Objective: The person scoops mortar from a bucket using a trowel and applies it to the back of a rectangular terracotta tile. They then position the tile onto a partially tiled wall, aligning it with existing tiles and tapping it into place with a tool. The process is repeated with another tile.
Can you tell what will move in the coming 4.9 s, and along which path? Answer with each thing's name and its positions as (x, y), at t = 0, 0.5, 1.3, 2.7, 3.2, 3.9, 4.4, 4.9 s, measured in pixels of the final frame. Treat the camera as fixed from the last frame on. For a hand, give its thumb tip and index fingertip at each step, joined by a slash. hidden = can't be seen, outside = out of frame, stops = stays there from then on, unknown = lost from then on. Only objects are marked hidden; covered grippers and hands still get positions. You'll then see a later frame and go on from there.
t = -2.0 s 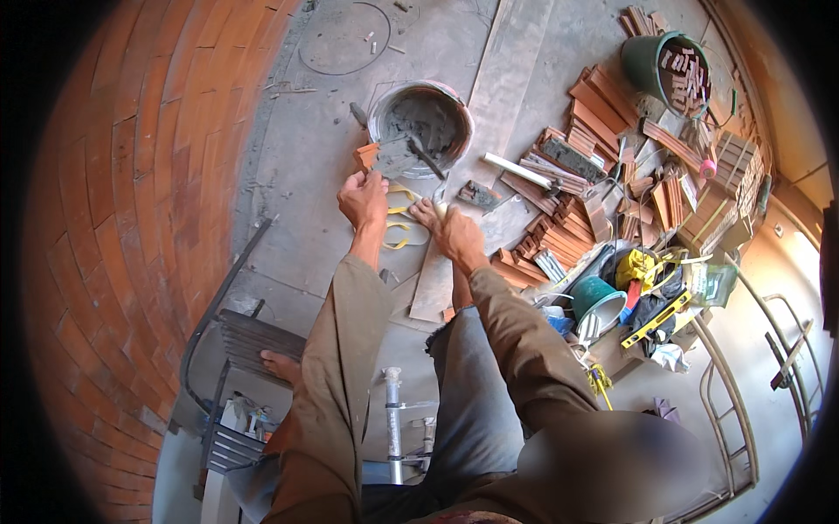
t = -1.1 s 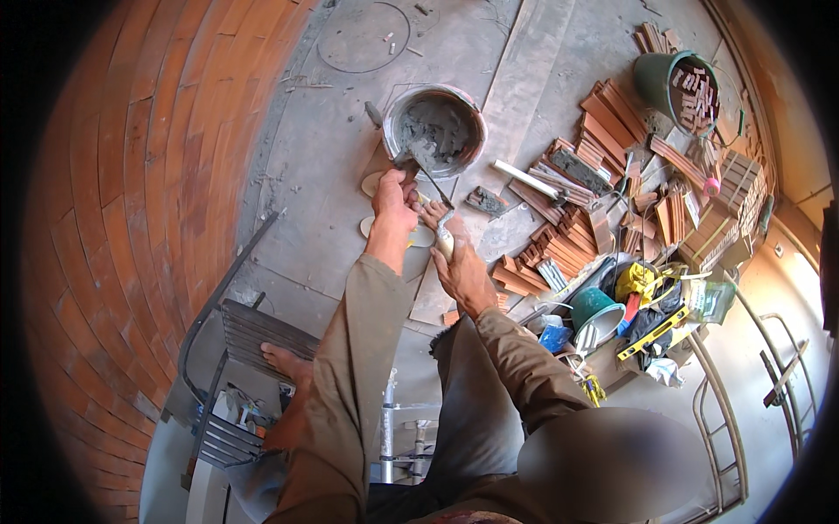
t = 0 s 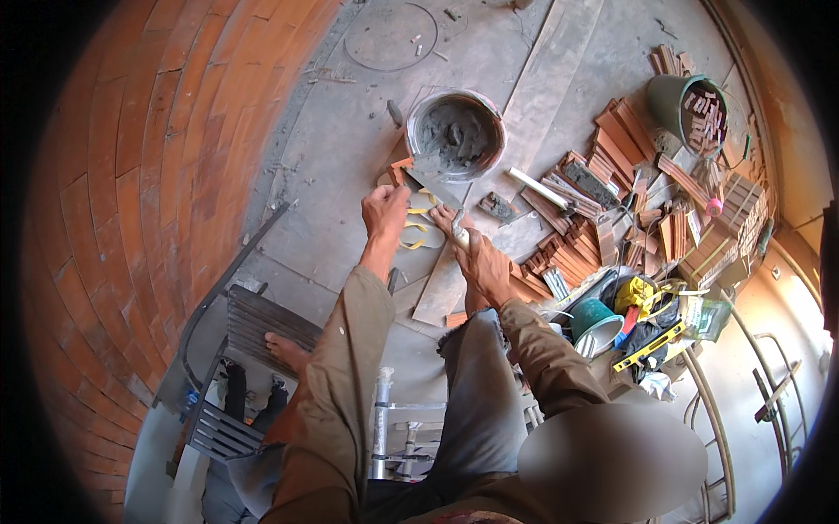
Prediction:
pointed trowel with pale handle: (447, 200) (454, 187) (455, 206) (561, 266) (599, 291) (528, 224) (497, 198) (525, 213)
small angled terracotta tile piece: (401, 170) (403, 176) (391, 169) (527, 248) (581, 268) (538, 235) stops
short mortar-coated tile piece: (497, 207) (497, 207) (497, 207) (497, 207) (497, 207) (497, 207) (492, 204) (495, 224)
left hand: (403, 191)/(403, 194) (404, 198)/(403, 202) (393, 192)/(389, 190) (455, 260)/(446, 258) (361, 287)/(352, 283) (377, 286)/(371, 281) (374, 292)/(368, 287) (451, 267)/(442, 259)
right hand: (457, 249)/(469, 231) (459, 233)/(471, 218) (475, 256)/(486, 236) (532, 262)/(532, 263) (571, 275)/(570, 277) (518, 241)/(530, 235) (500, 221)/(507, 208) (494, 248)/(502, 246)

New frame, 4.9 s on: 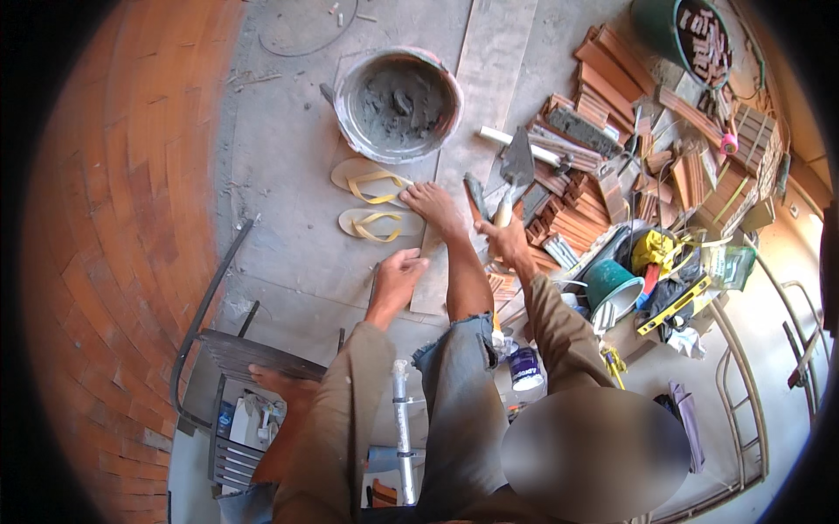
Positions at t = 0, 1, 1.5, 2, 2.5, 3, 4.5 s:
pointed trowel with pale handle: (514, 177) (447, 242) (448, 236) (440, 245) (446, 228) (452, 160) (437, 208)
short mortar-coated tile piece: (476, 199) (362, 188) (372, 191) (374, 199) (376, 197) (388, 172) (359, 194)
left hand: (428, 261)/(419, 251) (338, 186)/(377, 183) (340, 181)/(385, 188) (347, 187)/(376, 204) (346, 181)/(382, 192) (352, 158)/(388, 171) (366, 193)/(376, 207)
right hand: (482, 226)/(492, 221) (461, 301)/(480, 274) (470, 283)/(484, 270) (472, 291)/(481, 275) (470, 274)/(481, 260) (469, 215)/(480, 210) (450, 264)/(468, 244)

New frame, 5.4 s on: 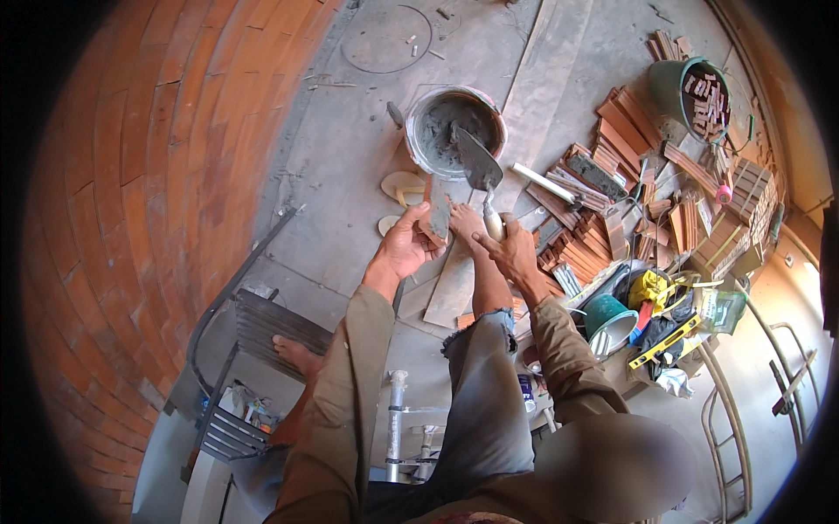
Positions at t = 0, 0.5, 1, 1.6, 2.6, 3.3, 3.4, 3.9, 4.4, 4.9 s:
pointed trowel with pale handle: (484, 176) (472, 224) (478, 245) (487, 179) (548, 238) (607, 274) (599, 232) (559, 133) (649, 132) (554, 143)
short mortar-coated tile piece: (435, 210) (425, 206) (417, 203) (422, 212) (520, 238) (585, 265) stops
long mortar-coated terracotta tile: (596, 178) (596, 178) (596, 178) (596, 178) (596, 178) (596, 178) (596, 178) (605, 181) (612, 170) (500, 206)
left hand: (422, 203)/(439, 212) (403, 187)/(431, 192) (397, 192)/(417, 201) (398, 203)/(418, 209) (511, 252)/(494, 248) (419, 268)/(407, 265) (422, 273)/(409, 270) (427, 286)/(416, 283) (477, 248)/(465, 246) (460, 216)/(495, 233)
right hand: (479, 234)/(496, 224) (509, 248)/(501, 263) (506, 290)/(509, 262) (497, 228)/(507, 206) (523, 266)/(523, 264) (578, 265)/(582, 274) (574, 249)/(583, 251) (582, 155)/(580, 153) (619, 170)/(631, 164) (528, 175)/(524, 168)

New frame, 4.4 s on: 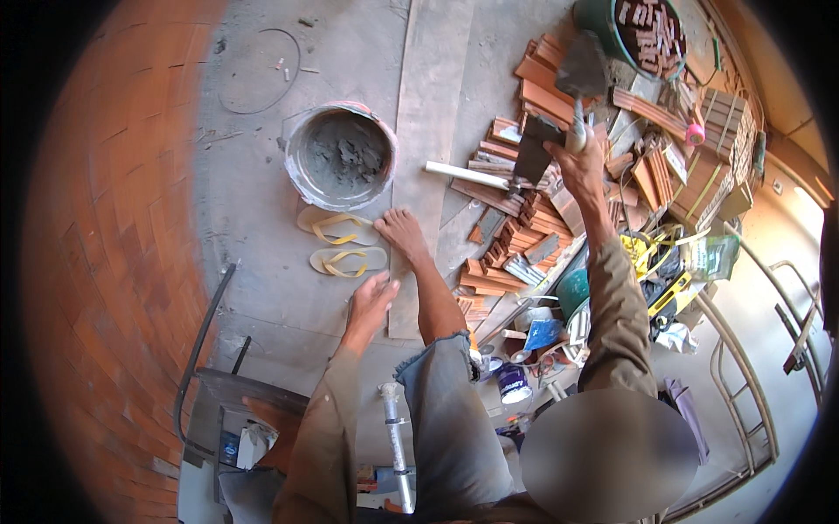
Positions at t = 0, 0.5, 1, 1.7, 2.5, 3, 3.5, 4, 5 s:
pointed trowel with pale handle: (581, 86) (437, 145) (379, 294) (372, 270) (347, 215) (361, 230) (348, 253) (346, 202) (335, 253)
long mortar-coated terracotta tile: (537, 148) (379, 251) (301, 252) (297, 253) (313, 245) (312, 231) (307, 233) (316, 247) (293, 247)
left hand: (393, 280)/(388, 275) (341, 271)/(389, 276) (294, 266)/(324, 258) (286, 262)/(312, 256) (301, 243)/(330, 237) (296, 230)/(326, 227) (299, 233)/(330, 232) (305, 256)/(334, 251) (290, 252)/(320, 249)
right hand: (549, 145)/(565, 132) (410, 198)/(411, 185) (412, 336)/(410, 309) (406, 305)/(404, 290) (374, 236)/(377, 227) (402, 276)/(412, 261) (386, 313)/(391, 297) (371, 249)/(371, 234) (364, 297)/(371, 278)

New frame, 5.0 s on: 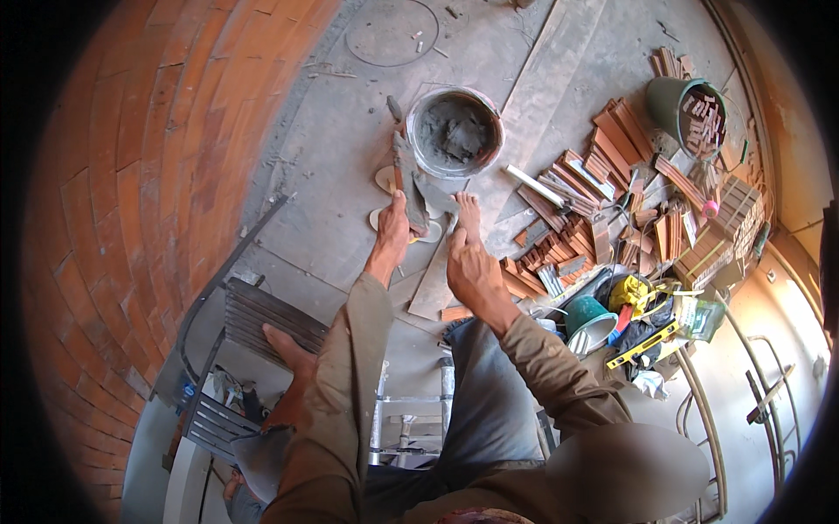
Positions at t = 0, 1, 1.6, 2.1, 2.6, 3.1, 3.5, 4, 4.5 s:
pointed trowel with pale handle: (444, 204) (467, 163) (462, 237) (473, 167) (459, 240) (457, 230) (472, 177) (454, 214) (473, 180)
long mortar-coated terracotta tile: (409, 186) (437, 192) (429, 187) (442, 197) (436, 194) (434, 192) (443, 209) (421, 186) (427, 211)
left hand: (401, 190)/(421, 199) (417, 200)/(442, 205) (410, 192)/(436, 195) (419, 202)/(443, 206) (415, 192)/(441, 195) (414, 193)/(437, 196) (420, 211)/(443, 220) (426, 214)/(424, 216) (403, 214)/(432, 215)
right hand: (459, 248)/(467, 235) (473, 204)/(476, 197) (478, 301)/(481, 271) (476, 211)/(482, 196) (476, 295)/(481, 262) (474, 282)/(475, 256) (470, 207)/(485, 201) (467, 262)/(474, 233) (476, 222)/(483, 212)

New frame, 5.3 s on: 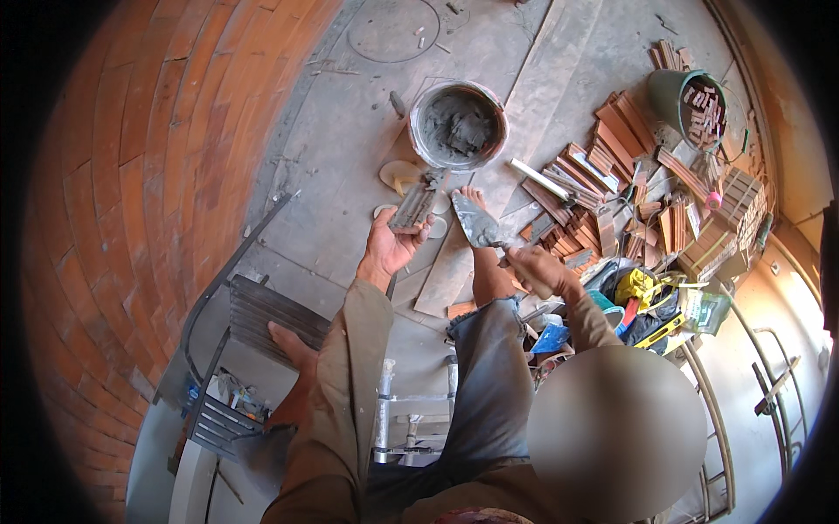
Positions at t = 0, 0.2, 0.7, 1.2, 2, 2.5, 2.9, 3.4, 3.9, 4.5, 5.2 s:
pointed trowel with pale handle: (486, 233) (481, 226) (465, 232) (477, 165) (567, 253) (588, 296) (588, 279) (453, 146) (458, 157) (458, 157) (460, 147)
long mortar-coated terracotta tile: (416, 203) (412, 196) (416, 197) (424, 193) (531, 229) (590, 268) (582, 262) (589, 258) stops
clean rectangular terracotta tile: (613, 145) (613, 145) (613, 145) (613, 145) (613, 145) (613, 145) (613, 145) (613, 145) (611, 147) (593, 149) (378, 252)
left hand: (394, 203)/(425, 203) (389, 204)/(416, 204) (393, 204)/(420, 207) (398, 199)/(425, 207) (479, 236)/(474, 241) (496, 307)/(493, 289) (519, 337)/(520, 324) (530, 337)/(529, 317) (567, 300)/(560, 285) (540, 289)/(535, 273) (409, 292)/(405, 296)
right hand: (512, 250)/(507, 269) (491, 280)/(499, 260) (490, 273)/(488, 248) (488, 208)/(494, 190) (532, 266)/(537, 266) (572, 279)/(572, 282) (560, 269)/(562, 274) (461, 166)/(470, 170) (591, 129)/(577, 131) (583, 172)/(570, 169) (459, 174)/(477, 162)

